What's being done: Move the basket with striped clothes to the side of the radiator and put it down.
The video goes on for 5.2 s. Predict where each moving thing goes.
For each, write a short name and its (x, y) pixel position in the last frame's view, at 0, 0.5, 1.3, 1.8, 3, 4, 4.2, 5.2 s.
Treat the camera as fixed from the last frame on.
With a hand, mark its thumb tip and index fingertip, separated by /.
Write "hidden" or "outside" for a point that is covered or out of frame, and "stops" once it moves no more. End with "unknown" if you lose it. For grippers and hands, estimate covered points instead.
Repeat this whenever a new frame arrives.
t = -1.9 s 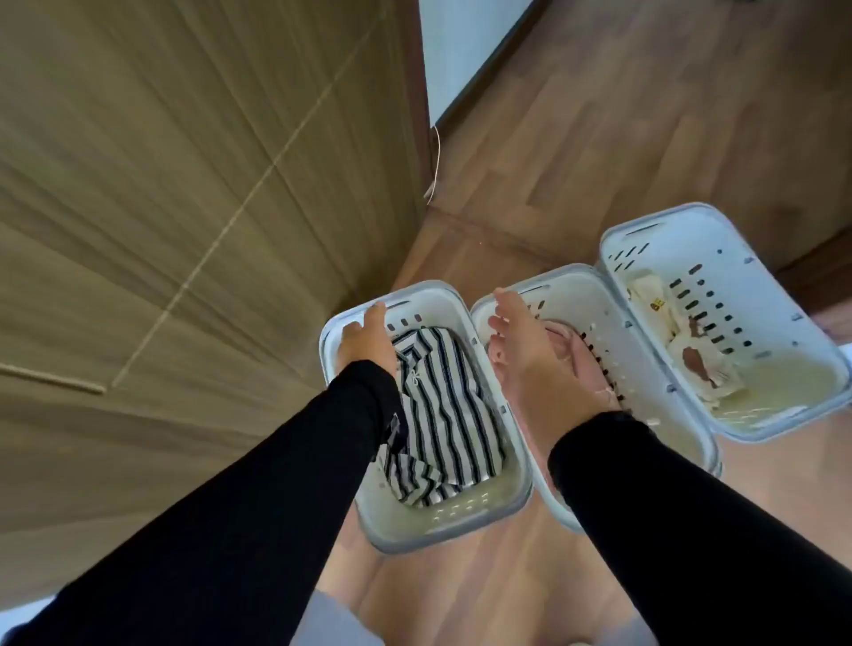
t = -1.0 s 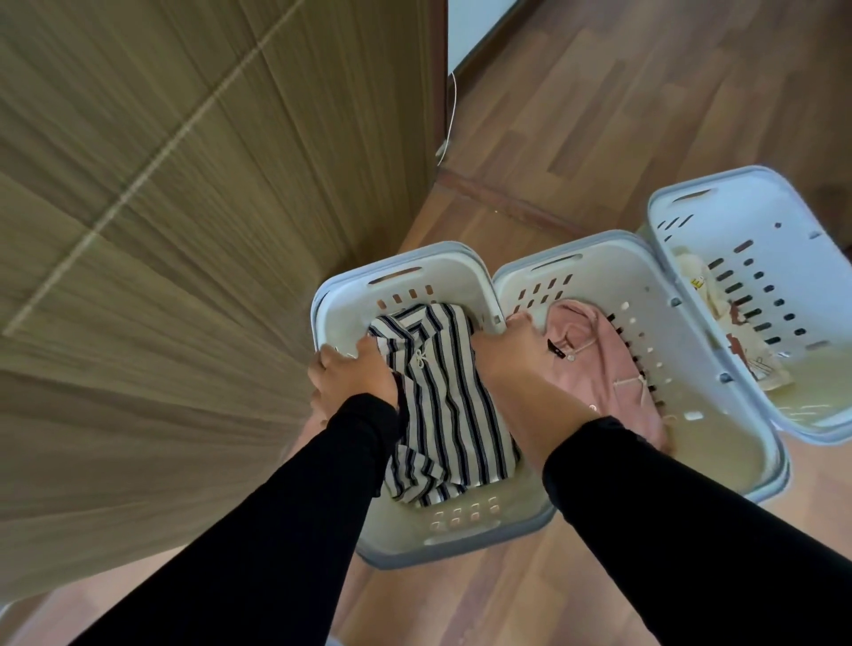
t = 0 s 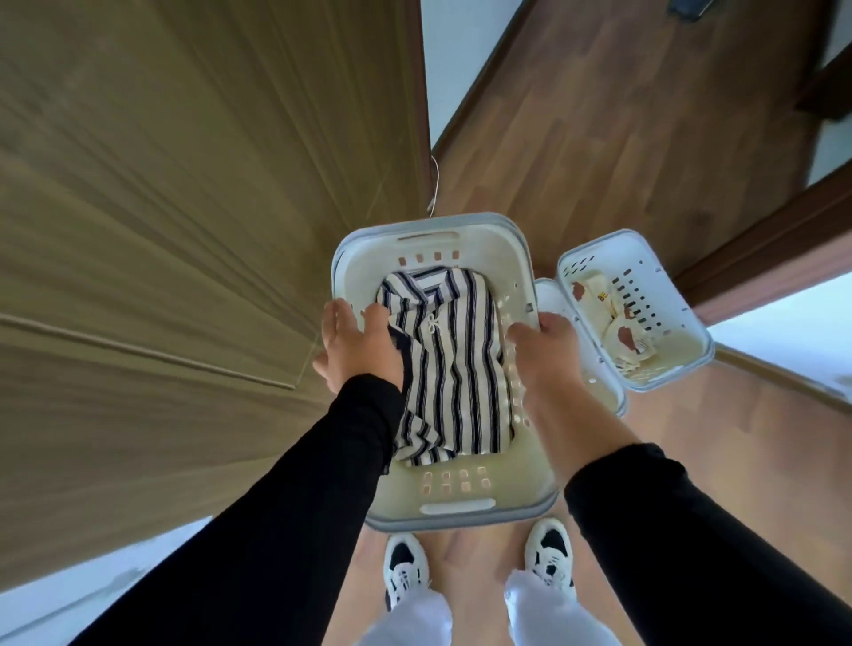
white basket with striped clothes: (443, 373) (397, 582) hidden hidden hidden hidden hidden hidden
left hand: (367, 328)/(356, 312) (199, 248)/(202, 209) unknown
right hand: (515, 334)/(508, 332) (716, 414)/(738, 372) unknown

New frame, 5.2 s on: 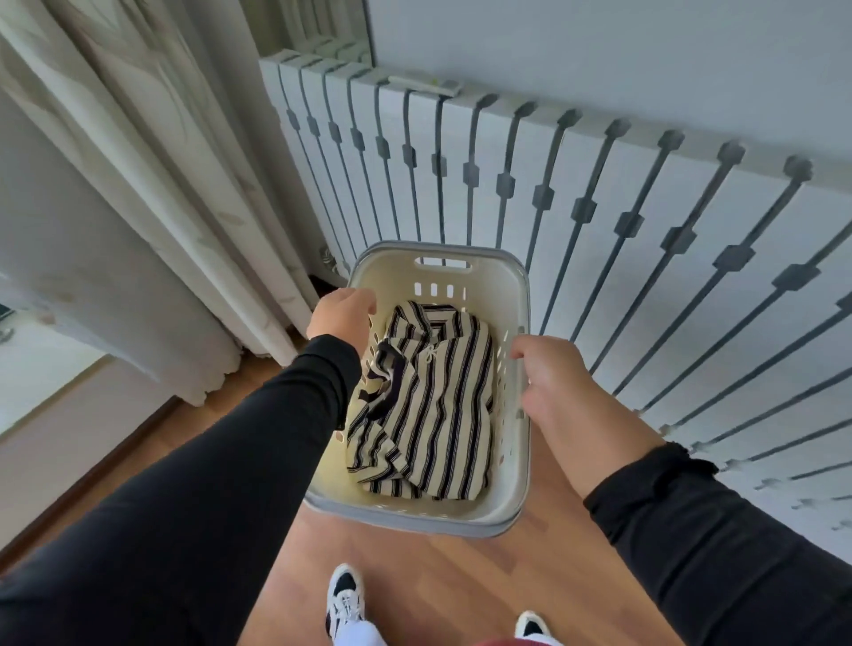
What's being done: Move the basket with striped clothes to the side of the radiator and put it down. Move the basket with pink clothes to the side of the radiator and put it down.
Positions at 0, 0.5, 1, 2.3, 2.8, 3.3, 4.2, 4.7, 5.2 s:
white basket with striped clothes: (427, 390) (347, 344) (353, 341) (398, 401) (396, 409) (396, 412) (382, 336) (382, 336) hidden
left hand: (359, 306)/(367, 316) (304, 269)/(317, 274) (320, 276)/(330, 281) (386, 372)/(392, 366) (387, 381)/(393, 375) (388, 382)/(385, 369) (429, 323)/(437, 323) (464, 327)/(463, 337) (671, 635)/(691, 640)
right hand: (513, 361)/(516, 357) (415, 343)/(418, 336) (408, 337)/(417, 333) (427, 405)/(441, 405) (423, 413)/(430, 409) (422, 417)/(429, 412) (446, 354)/(452, 350) (496, 417)/(520, 416) outside

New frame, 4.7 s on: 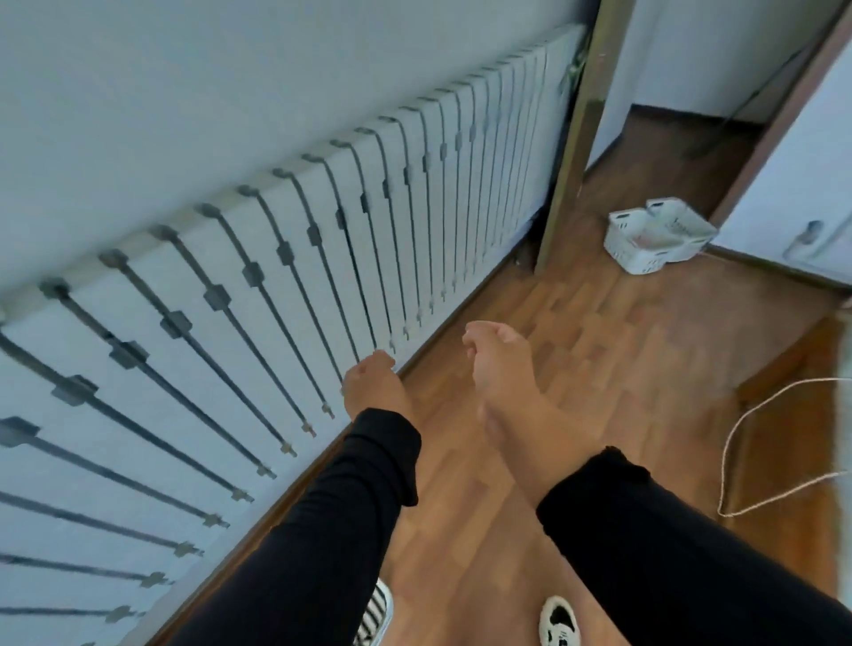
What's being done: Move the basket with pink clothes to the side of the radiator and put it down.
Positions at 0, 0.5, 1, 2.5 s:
left hand: (377, 359)/(385, 363) (582, 274)/(577, 276) (662, 200)/(655, 206) (753, 98)/(759, 97)
right hand: (473, 333)/(467, 325) (687, 268)/(671, 264) (759, 206)/(745, 204) (828, 107)/(824, 106)

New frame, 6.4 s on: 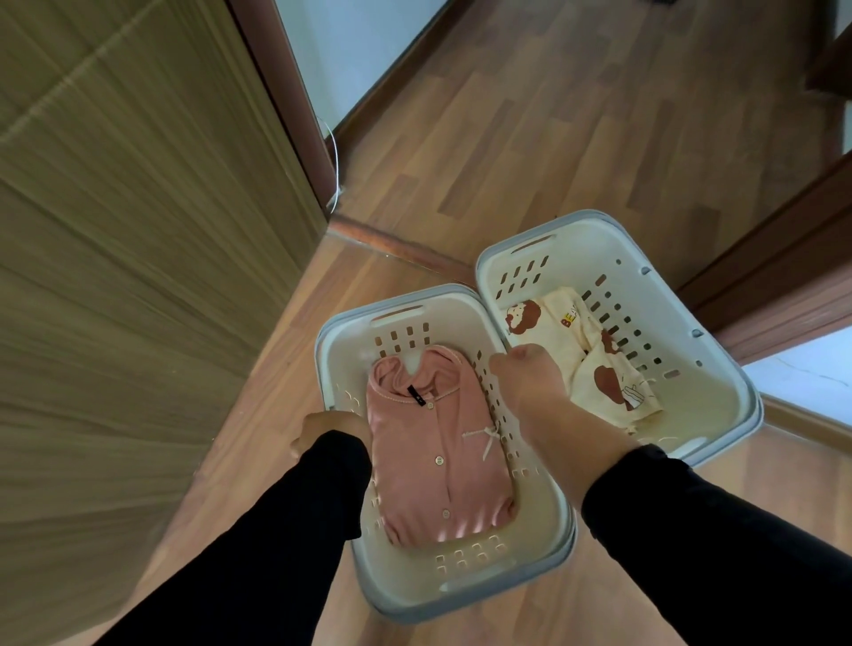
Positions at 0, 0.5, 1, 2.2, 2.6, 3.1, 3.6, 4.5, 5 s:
white basket with pink clothes: (443, 448) (427, 450) (425, 444) hidden hidden hidden hidden hidden hidden
right hand: (498, 362)/(499, 364) (486, 360)/(498, 367) (482, 391)/(487, 398) unknown

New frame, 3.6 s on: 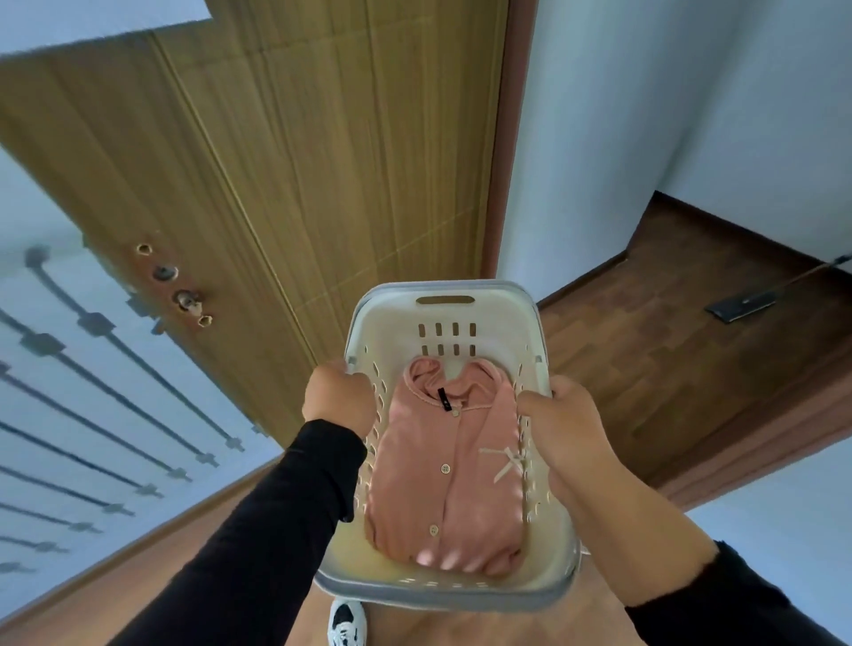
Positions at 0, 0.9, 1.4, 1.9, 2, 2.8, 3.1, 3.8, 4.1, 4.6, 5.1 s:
white basket with pink clothes: (449, 450) outside outside outside outside hidden hidden hidden hidden hidden outside
left hand: (349, 387)/(361, 375) outside outside outside outside unknown
right hand: (520, 404)/(516, 402) (110, 608)/(145, 592) outside outside outside unknown

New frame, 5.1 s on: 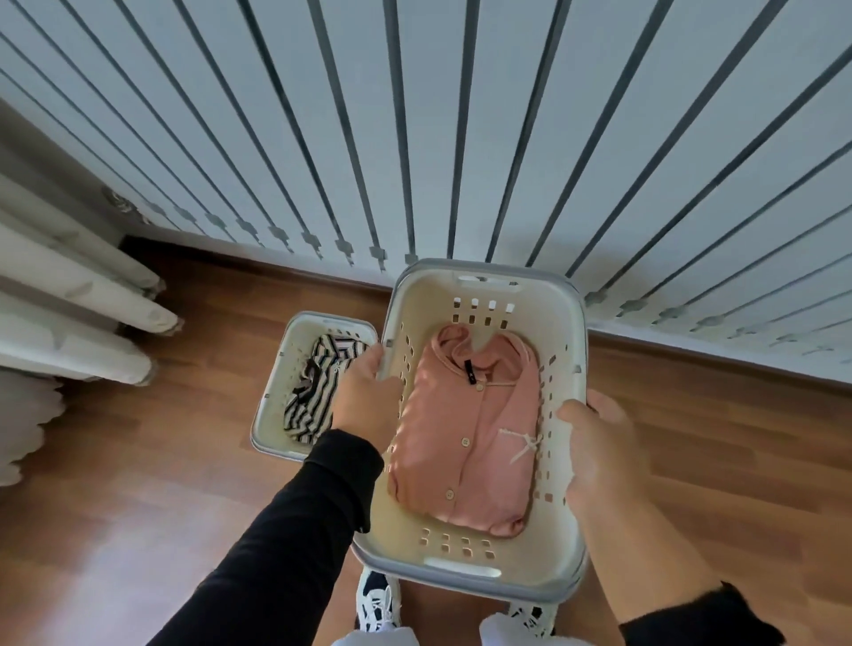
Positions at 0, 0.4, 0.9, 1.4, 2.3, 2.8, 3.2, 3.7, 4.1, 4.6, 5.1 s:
white basket with pink clothes: (474, 426) (453, 409) (440, 410) (429, 423) (417, 418) stops
left hand: (389, 394)/(396, 355) (397, 393)/(404, 377) (396, 389)/(403, 372) (389, 400)/(383, 391) (382, 398)/(383, 397) (360, 400)/(358, 388) (360, 406)/(360, 395) (361, 408)/(359, 394) (361, 410)/(358, 397) (371, 405)/(360, 392) (407, 386)/(405, 381)
right hand: (562, 413)/(560, 399) (506, 397)/(502, 381) (481, 400)/(480, 392) (467, 415)/(469, 406) (459, 415)/(460, 399) (466, 423)/(458, 405) (464, 423)/(458, 403) (464, 421)/(459, 403) (464, 424)/(457, 406) (455, 416)/(461, 404) (451, 395)/(450, 385)

